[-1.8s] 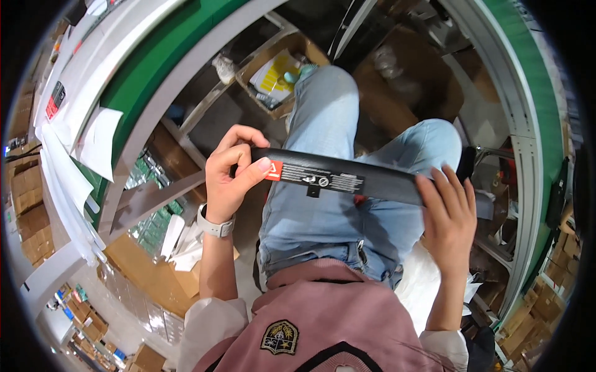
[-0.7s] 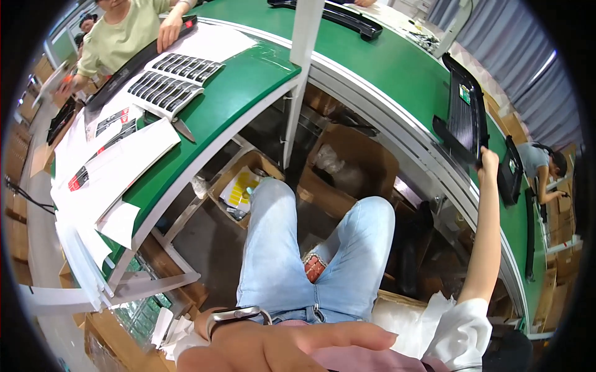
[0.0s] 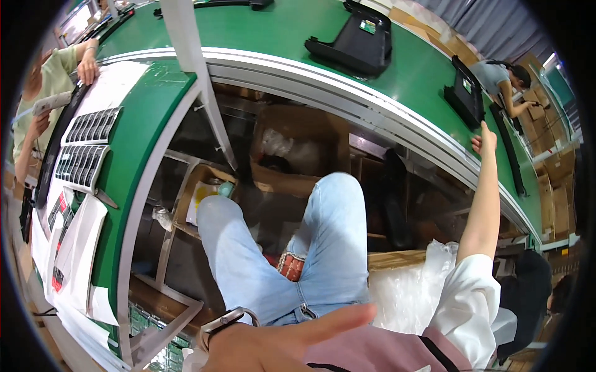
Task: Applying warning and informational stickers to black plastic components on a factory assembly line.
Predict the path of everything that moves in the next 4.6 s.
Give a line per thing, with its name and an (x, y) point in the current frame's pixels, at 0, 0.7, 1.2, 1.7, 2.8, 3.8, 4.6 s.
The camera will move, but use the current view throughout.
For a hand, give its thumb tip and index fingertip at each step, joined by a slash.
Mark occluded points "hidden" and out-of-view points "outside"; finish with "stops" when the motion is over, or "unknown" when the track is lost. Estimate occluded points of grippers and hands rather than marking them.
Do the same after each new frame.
black plastic panel with circuit board: (466, 93) (501, 137) (409, 223) (289, 285) (287, 276) stops
white glossy sticker backing sheet: hidden hidden hidden hidden (136, 167) (205, 216) (191, 366)
black and red warning sticker: hidden hidden hidden hidden (138, 263) (223, 296) (205, 289)
left hand: outside/(177, 324) (256, 201)/(271, 197) (202, 170)/(254, 164) (191, 298)/(184, 289) (99, 251)/(99, 220) (175, 255)/(178, 240) (206, 368)/outside
right hand: (482, 118)/(481, 129) (495, 150)/(490, 148) (478, 262)/(474, 249) (367, 204)/(361, 188) (163, 253)/(124, 255) (215, 261)/(202, 274) (236, 291)/(237, 289)

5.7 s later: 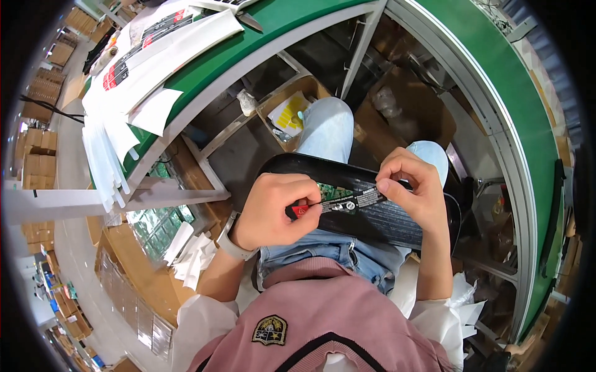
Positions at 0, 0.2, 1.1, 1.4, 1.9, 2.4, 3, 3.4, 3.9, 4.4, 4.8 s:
black plastic panel with circuit board: (359, 205) (359, 205) (369, 197) (364, 201) (362, 208) (356, 207) (355, 206) (368, 209) (380, 198) (381, 180) (461, 39)
black and red warning sticker: (340, 202) (348, 181) (347, 195) (345, 197) (333, 205) (329, 206) (328, 205) (324, 204) (324, 183) (276, 148) hidden
left hand: (317, 209)/(309, 206) (317, 187)/(307, 181) (305, 200)/(310, 165) (302, 202)/(303, 171) (300, 191)/(285, 192) (296, 192)/(280, 193) (294, 191)/(265, 194) (288, 189)/(260, 194) (289, 165)/(281, 167) (267, 149)/(272, 141) (418, 28)/(420, 34)
right hand: (378, 185)/(381, 182) (384, 185)/(390, 183) (402, 216)/(404, 213) (389, 220)/(391, 218) (373, 216)/(381, 218) (368, 213)/(377, 216) (367, 211)/(375, 214) (366, 215)/(385, 210) (393, 220)/(392, 191) (501, 249)/(510, 240) (499, 231)/(504, 225)

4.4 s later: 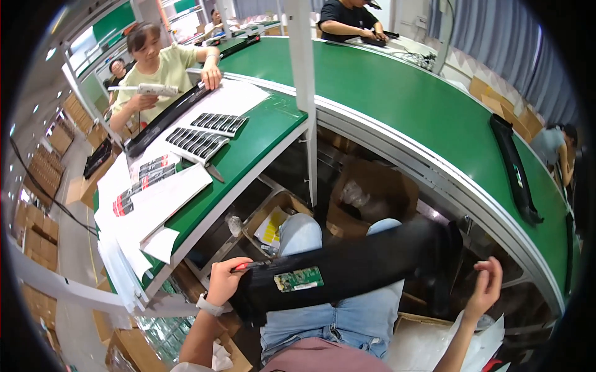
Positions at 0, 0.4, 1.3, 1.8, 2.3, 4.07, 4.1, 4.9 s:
black plastic panel with circuit board: (345, 270) (380, 118) (383, 85) (383, 85) (383, 85) hidden hidden hidden
black plastic panel with circuit board: (514, 169) (514, 169) (486, 168) (388, 228) (329, 292) (338, 292) stops
sheet of black and red warning stickers: hidden hidden hidden hidden hidden (280, 241) (281, 241) (295, 234)
left hand: (249, 267)/(252, 260) (340, 132)/(345, 135) (460, 196)/(453, 200) (294, 243)/(305, 226) (275, 280)/(275, 270) (277, 247)/(270, 233) (278, 242)/(270, 225) (290, 240)/(287, 228)
right hand: (481, 272)/(487, 259) (473, 259)/(476, 251) (475, 229)/(480, 218) (416, 323)/(409, 312) (222, 209)/(201, 199) (303, 222)/(297, 205) (303, 223)/(298, 207) (306, 234)/(301, 221)

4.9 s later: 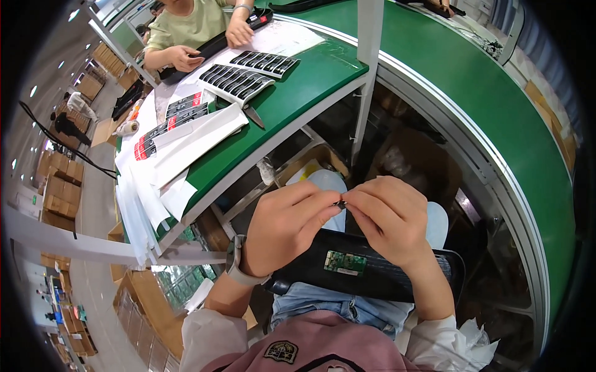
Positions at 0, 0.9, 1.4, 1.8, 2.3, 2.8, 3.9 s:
black plastic panel with circuit board: (365, 270) (365, 270) (361, 249) (369, 255) (363, 263) (361, 268) (357, 268)
sheet of black and red warning stickers: (339, 204) (196, 135) (186, 141) stops
black and red warning sticker: hidden (379, 155) (407, 196) (406, 213) (326, 256) (324, 264) (320, 264)
left hand: (335, 212)/(335, 198) (157, 111)/(147, 114) (319, 206)/(310, 197) (306, 238)/(312, 234) (288, 252)/(295, 255) (298, 259)/(288, 262) (296, 260)/(271, 264)
right hand: (355, 208)/(354, 194) (398, 226)/(403, 185) (430, 239)/(425, 216) (420, 266)/(429, 235) (365, 265)/(367, 264) (358, 265)/(365, 265) (354, 266)/(360, 266)

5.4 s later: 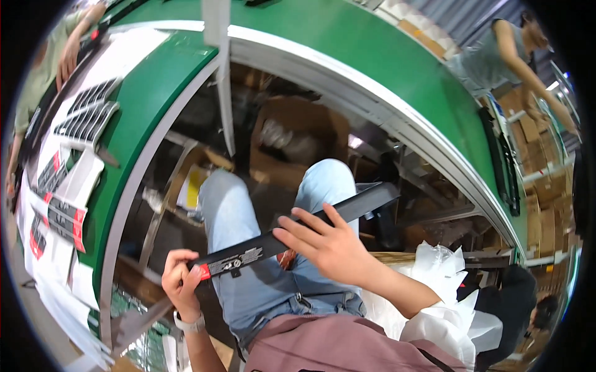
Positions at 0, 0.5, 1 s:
black plastic panel with circuit board: (289, 237) (274, 242) (422, 107)
black and red warning sticker: (233, 263) (221, 259) hidden
left hand: (199, 270)/(186, 283) (182, 259)/(175, 261) (225, 239)/(213, 231)
right hand: (306, 250)/(283, 229) (363, 214)/(350, 199) (458, 165)/(459, 151)

